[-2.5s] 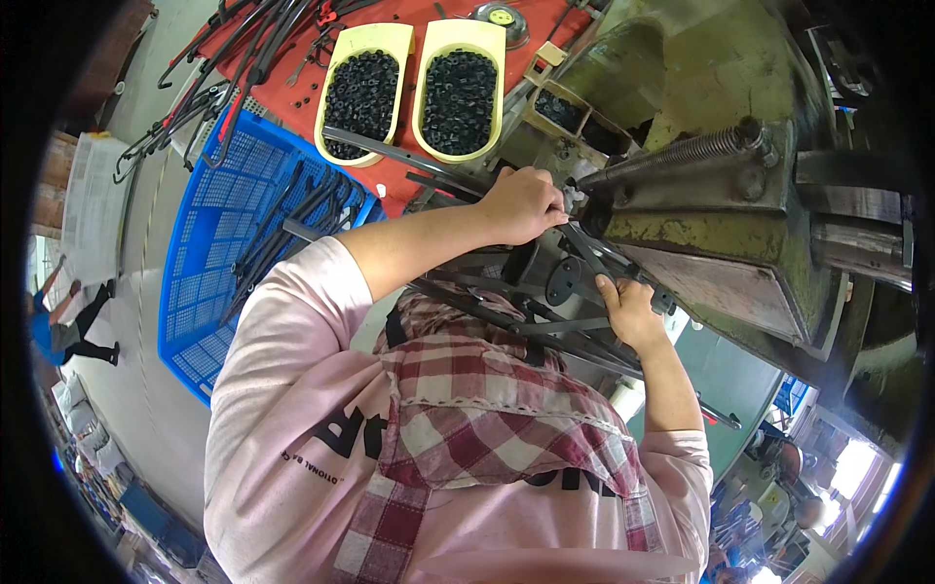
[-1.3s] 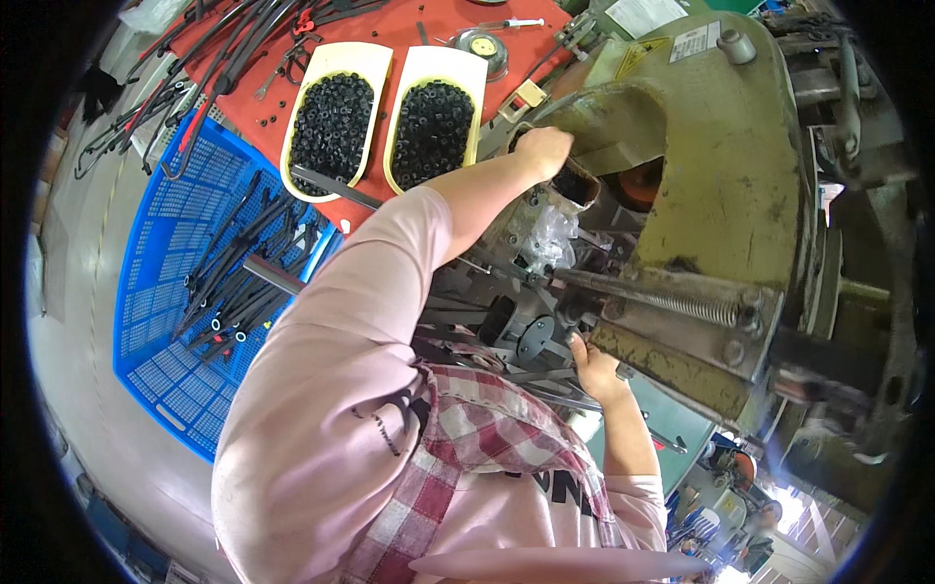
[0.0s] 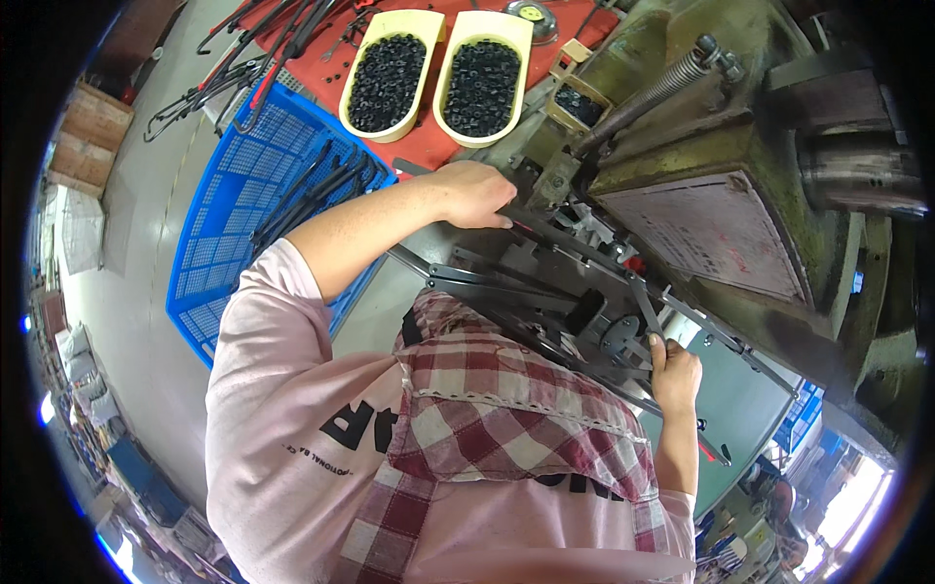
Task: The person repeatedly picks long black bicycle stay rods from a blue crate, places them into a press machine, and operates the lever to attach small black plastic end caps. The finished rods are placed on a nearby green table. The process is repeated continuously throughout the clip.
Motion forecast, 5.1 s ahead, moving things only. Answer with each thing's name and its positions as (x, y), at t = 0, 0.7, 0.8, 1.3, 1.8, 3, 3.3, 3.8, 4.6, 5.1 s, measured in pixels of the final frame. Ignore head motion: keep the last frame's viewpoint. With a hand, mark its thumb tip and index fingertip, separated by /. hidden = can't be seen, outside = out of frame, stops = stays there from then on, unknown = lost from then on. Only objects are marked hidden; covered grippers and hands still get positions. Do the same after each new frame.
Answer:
black folding frame assembly with red clips: (592, 307) (620, 323) (622, 322) (619, 313) (623, 307) (580, 304) (600, 316) (606, 323) (621, 354) (627, 355)
left hand: (502, 226)/(488, 206) (584, 214)/(570, 216) (590, 213)/(580, 216) (593, 232)/(576, 198) (588, 231)/(588, 201) (579, 243)/(570, 225) (589, 253)/(576, 236) (518, 303)/(513, 297) (581, 220)/(573, 218) (588, 226)/(578, 214)
right hand: (652, 338)/(663, 361) (684, 362)/(682, 387) (686, 359)/(684, 384) (674, 348)/(673, 375) (678, 355)/(677, 379) (630, 151)/(643, 154) (641, 151)/(650, 150) (663, 172)/(672, 160) (691, 211)/(700, 198) (679, 230)/(688, 212)

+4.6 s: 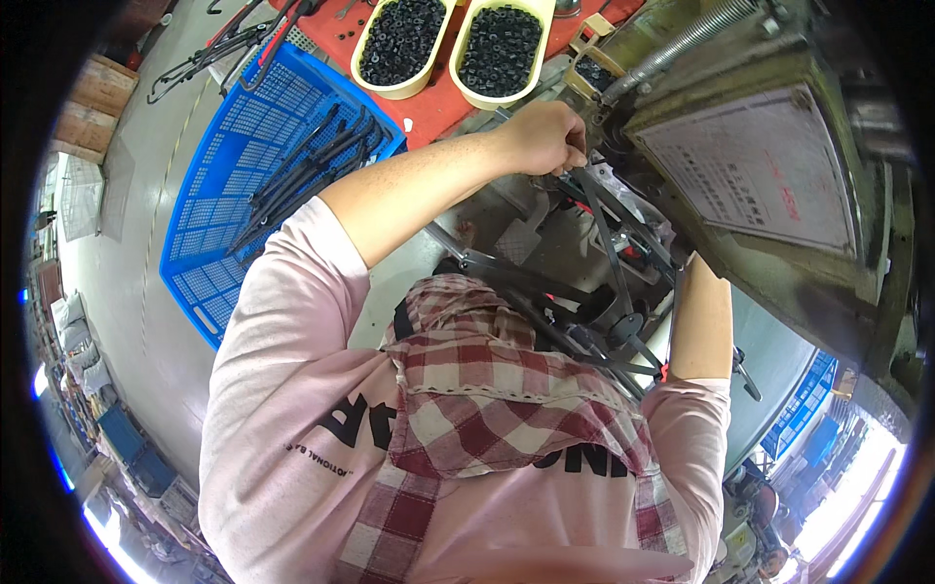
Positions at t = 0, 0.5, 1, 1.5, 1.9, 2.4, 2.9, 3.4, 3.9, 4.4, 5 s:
black folding frame assembly with red clips: (614, 299) (619, 301) (625, 294) (610, 263) (591, 266) (597, 277) (610, 266) (623, 265) (628, 284) (635, 286) (640, 275)
left hand: (583, 160)/(576, 158) (589, 169)/(580, 156) (588, 172)/(585, 149) (581, 177)/(588, 149) (502, 256)/(496, 247) (548, 198)/(546, 190) (582, 166)/(575, 156) (577, 165)/(571, 155) (581, 164)/(569, 157) (585, 174)/(560, 205) (595, 185)/(579, 217)
right hand: (688, 173)/(698, 164) (675, 188)/(685, 173) (645, 211)/(661, 189) (604, 173)/(619, 157) (581, 172)/(588, 163) (590, 179)/(598, 169) (630, 199)/(635, 188) (619, 309)/(612, 294) (590, 334)/(594, 318) (594, 335)/(606, 324) (602, 336)/(617, 322)

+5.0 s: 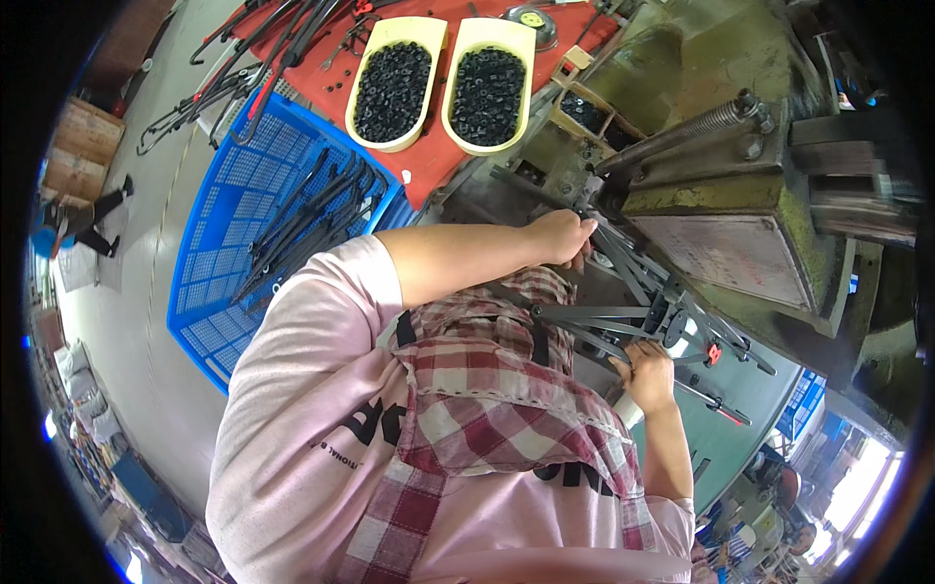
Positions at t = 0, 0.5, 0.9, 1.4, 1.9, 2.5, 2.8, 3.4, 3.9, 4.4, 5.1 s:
black folding frame assembly with red clips: (643, 304) (651, 338) (703, 371) hidden hidden hidden hidden hidden hidden hidden hidden
left hand: (594, 226)/(582, 257) (605, 243)/(584, 257) (576, 313)/(563, 297) (486, 319)/(472, 316) (447, 302)/(437, 297) (465, 341)/(453, 332) (469, 346)/(458, 337) (394, 314)/(391, 312) (340, 293)/(342, 294) (348, 294)/(349, 295) (380, 305)/(376, 302)
right hand: (614, 363)/(625, 348) (618, 356)/(631, 346) (728, 366)/(734, 359) (619, 142)/(623, 137) (635, 147)/(637, 140) (630, 144)/(640, 149) (615, 196)/(610, 185) (635, 231)/(635, 226) (672, 237)/(671, 241) (646, 231)/(661, 236) (640, 232)/(636, 221)

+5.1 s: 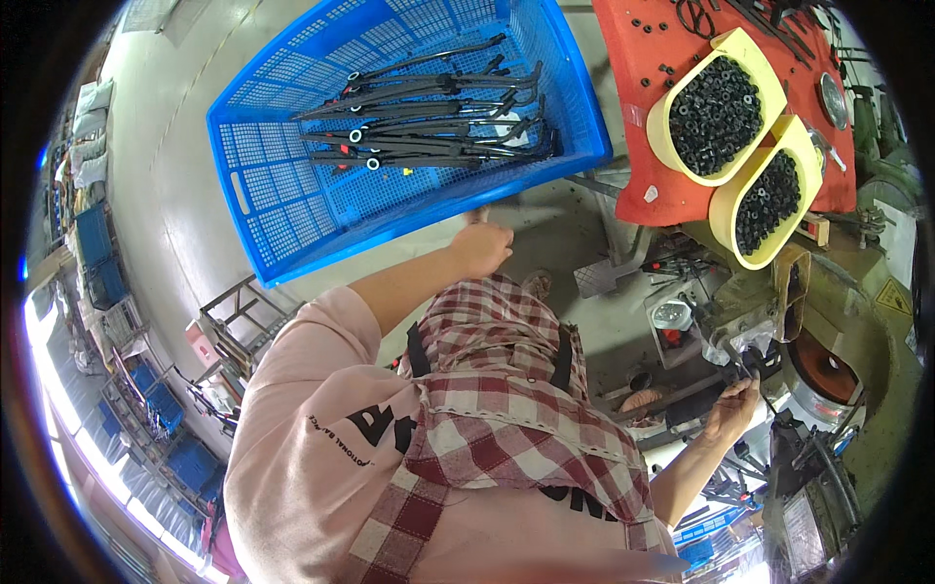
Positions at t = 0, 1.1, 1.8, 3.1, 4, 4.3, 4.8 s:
curved black rod with hinged struts: (438, 158) (440, 167) (429, 199) (548, 415) (622, 415) (636, 395) (689, 375)
left hand: (508, 255)/(502, 247) (472, 162)/(476, 151) (471, 209)/(470, 193) (501, 367)/(510, 348) (614, 391)/(618, 358) (622, 380)/(627, 355) (707, 365)/(721, 345)
right hand: (755, 384)/(754, 368) (534, 196)/(540, 190) (485, 201)/(484, 164) (606, 478)/(615, 473) (640, 484)/(657, 475) (660, 472)/(675, 467) (695, 496)/(703, 490)

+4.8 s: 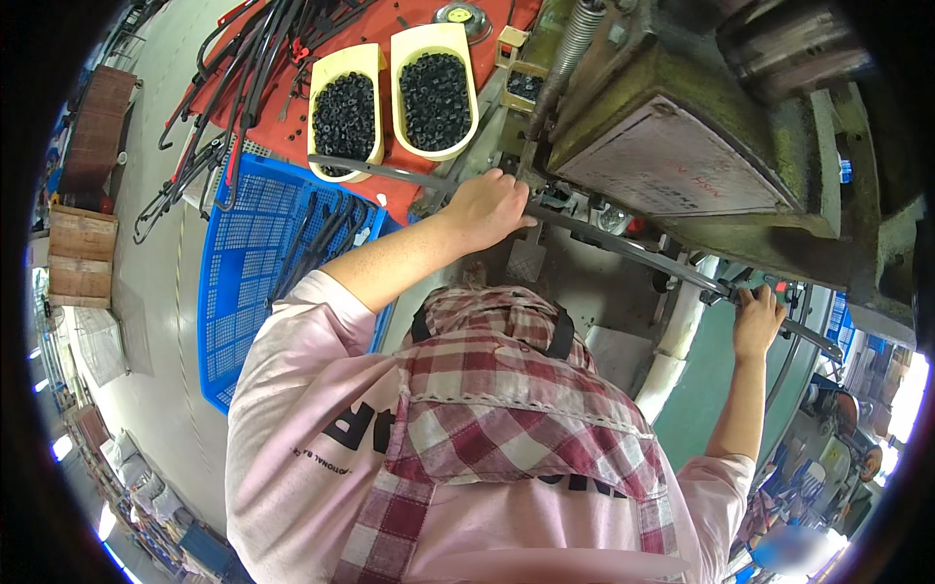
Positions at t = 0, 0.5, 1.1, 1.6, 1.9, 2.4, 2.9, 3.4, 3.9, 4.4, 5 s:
curved black rod with hinged struts: (599, 238) (603, 219) (586, 209) (603, 221) (618, 223) (641, 240) (657, 245) (634, 231) (644, 214) stops
black folding linkage with disc and red clips: (786, 358) (786, 358) (786, 358) (786, 358) (786, 358) (785, 317) (774, 315) (736, 398) (716, 402) (704, 407) (674, 456)
left hand: (527, 224)/(511, 202) (559, 195)/(560, 175) (504, 165)/(514, 140) (410, 124)/(417, 120) (369, 144)/(375, 137) (404, 138)/(408, 124) (491, 180)/(487, 171) (506, 182)/(497, 171) (486, 223)/(476, 200) (657, 349)/(667, 333) (687, 402)/(682, 390)
right hand: (742, 306)/(743, 292) (746, 294)/(745, 279) (683, 261)/(694, 246) (728, 318)/(740, 304) (740, 361)/(751, 354) (757, 347)/(772, 345) (742, 359)/(757, 363) (673, 455)/(689, 457) (697, 457)/(696, 457) (664, 442)/(652, 435) (613, 530)/(637, 504)

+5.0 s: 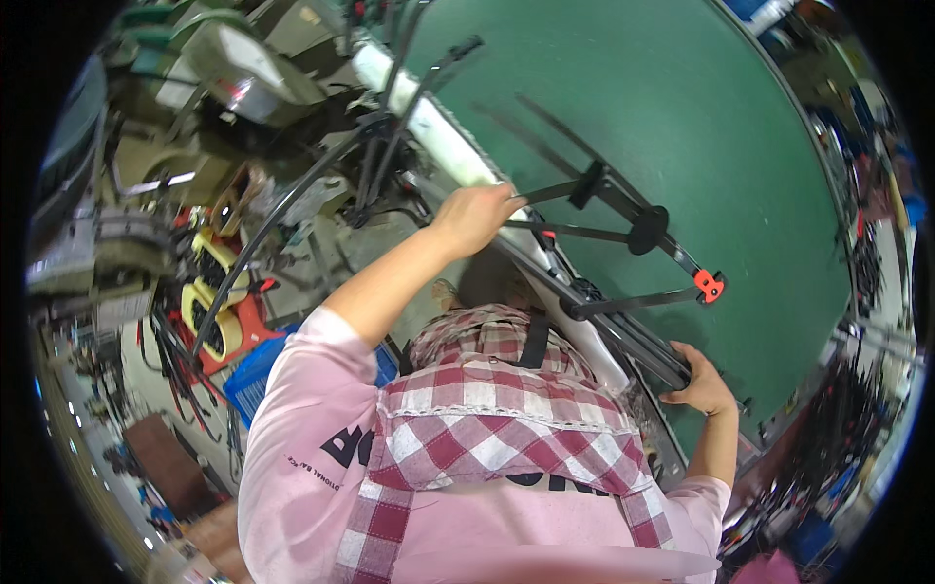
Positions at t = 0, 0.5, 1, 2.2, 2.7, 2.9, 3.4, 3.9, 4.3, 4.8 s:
curved black rod with hinged struts: (351, 143) (351, 143) (351, 143) (411, 189) (436, 199) (437, 192) (422, 193) (460, 170) (469, 165) (466, 150)
black folding linkage with disc and red clips: (606, 263) (436, 315) (395, 325) (361, 292) (412, 282) (399, 286) (365, 308) (435, 261) (444, 265) (481, 248)
left hand: (517, 207)/(500, 205) (399, 365)/(382, 376) (338, 383)/(326, 377) (258, 249)/(259, 248) (264, 159)/(275, 159) (260, 155)/(272, 153) (261, 155)/(273, 154) (247, 223)/(250, 216) (266, 261)/(264, 259) (271, 287)/(254, 289)
right hand: (663, 399)/(672, 342) (475, 262)/(511, 236) (424, 236)/(471, 227) (313, 240)/(343, 211) (398, 222)/(404, 173) (360, 226)/(382, 197) (323, 262)/(336, 206) (410, 208)/(432, 146) (426, 205)/(468, 175) (476, 162)/(544, 157)

